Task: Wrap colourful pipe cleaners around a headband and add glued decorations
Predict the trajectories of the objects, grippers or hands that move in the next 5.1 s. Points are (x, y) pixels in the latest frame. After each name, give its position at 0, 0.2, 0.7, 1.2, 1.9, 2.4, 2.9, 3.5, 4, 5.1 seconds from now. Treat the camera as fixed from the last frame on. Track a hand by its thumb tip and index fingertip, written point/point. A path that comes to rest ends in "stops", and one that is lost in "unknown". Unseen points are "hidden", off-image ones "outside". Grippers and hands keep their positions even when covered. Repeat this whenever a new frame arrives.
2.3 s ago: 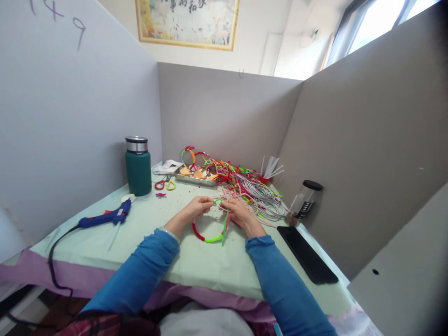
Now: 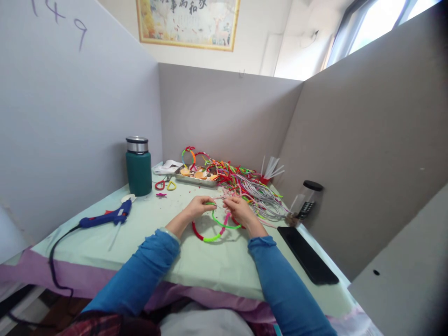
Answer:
green pipe cleaner: (222, 225) (221, 225) (221, 228) (221, 222) (219, 206) (223, 196) (230, 197) (223, 199) (222, 198) (216, 200)
left hand: (218, 208)/(216, 206) (219, 207)/(216, 206) (219, 208)/(218, 208) (219, 204)/(220, 209) (219, 211)/(217, 211) (217, 209)/(214, 211) (220, 213)/(215, 214) (216, 207)/(213, 208) (215, 203)/(212, 205) (212, 200)/(212, 202)
right hand: (224, 200)/(225, 204) (217, 210)/(217, 215) (212, 215)/(214, 218) (217, 205)/(215, 203) (221, 202)/(216, 199) (221, 203)/(216, 204) (221, 200)/(223, 207) (214, 213)/(214, 215) (217, 212)/(213, 205) (220, 202)/(218, 203)

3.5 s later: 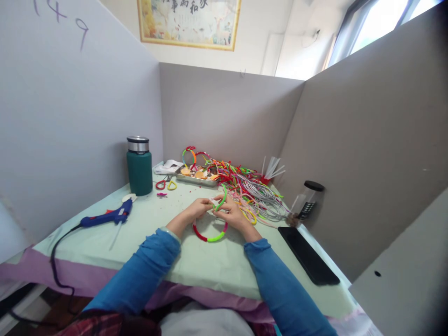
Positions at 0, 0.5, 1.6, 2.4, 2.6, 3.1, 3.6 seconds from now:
green pipe cleaner: (223, 199) (222, 198) (216, 200) (235, 199) (235, 199) (237, 201) (232, 203)
right hand: (214, 213)/(214, 215) (217, 212)/(213, 205) (220, 202)/(219, 203) (225, 198)/(222, 200) (227, 197)/(223, 198) (227, 197)/(221, 196) (223, 200)/(218, 198)

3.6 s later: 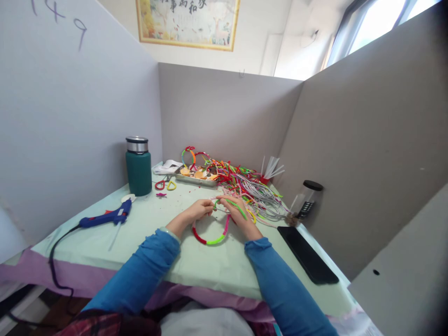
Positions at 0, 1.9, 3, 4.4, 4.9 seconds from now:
green pipe cleaner: (232, 203) (224, 216) (219, 207) (226, 215) (229, 216)

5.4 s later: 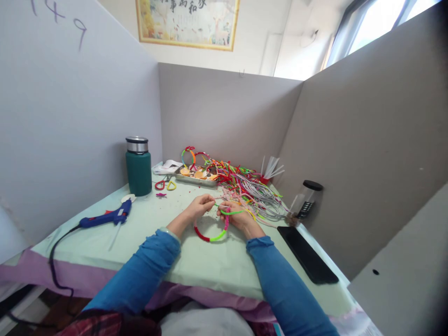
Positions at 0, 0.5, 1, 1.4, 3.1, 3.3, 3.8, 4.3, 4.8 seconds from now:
right hand: (218, 207)/(218, 207) (218, 207)/(220, 209) (218, 206)/(220, 208) (219, 206)/(218, 208) (228, 196)/(224, 203) unknown

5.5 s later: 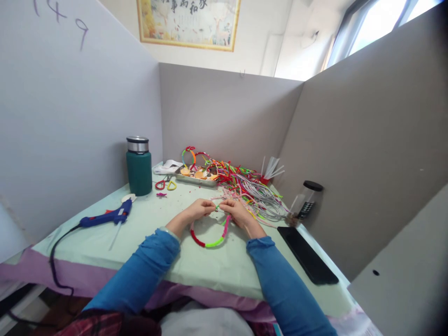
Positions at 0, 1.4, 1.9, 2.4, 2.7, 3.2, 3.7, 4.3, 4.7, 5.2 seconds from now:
green pipe cleaner: (218, 207) (223, 216) (223, 215) (221, 212) (219, 207) (218, 207) (217, 207) (222, 211) (222, 210) (222, 215)
right hand: (220, 207)/(221, 208) (226, 198)/(223, 203) (218, 209)/(219, 213) (220, 207)/(221, 208) (221, 203)/(224, 206) (221, 204)/(221, 207) (217, 207)/(218, 211) (229, 194)/(223, 203) (220, 204)/(220, 206) (216, 214)/(214, 213)

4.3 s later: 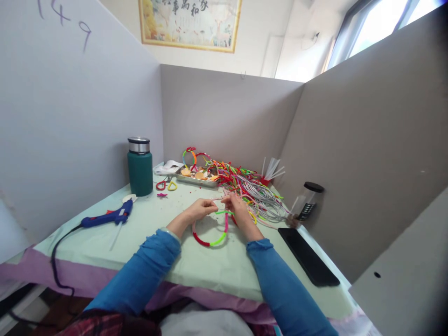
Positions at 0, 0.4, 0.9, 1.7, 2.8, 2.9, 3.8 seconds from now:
green pipe cleaner: (223, 212) (222, 211) (222, 216) (220, 208) (215, 208) (214, 208) (224, 210)
right hand: (230, 195)/(223, 204) (221, 205)/(221, 207) (217, 215)/(215, 214) (219, 205)/(220, 206) (218, 209)/(219, 212) (217, 210)/(219, 214) (221, 206)/(220, 209)

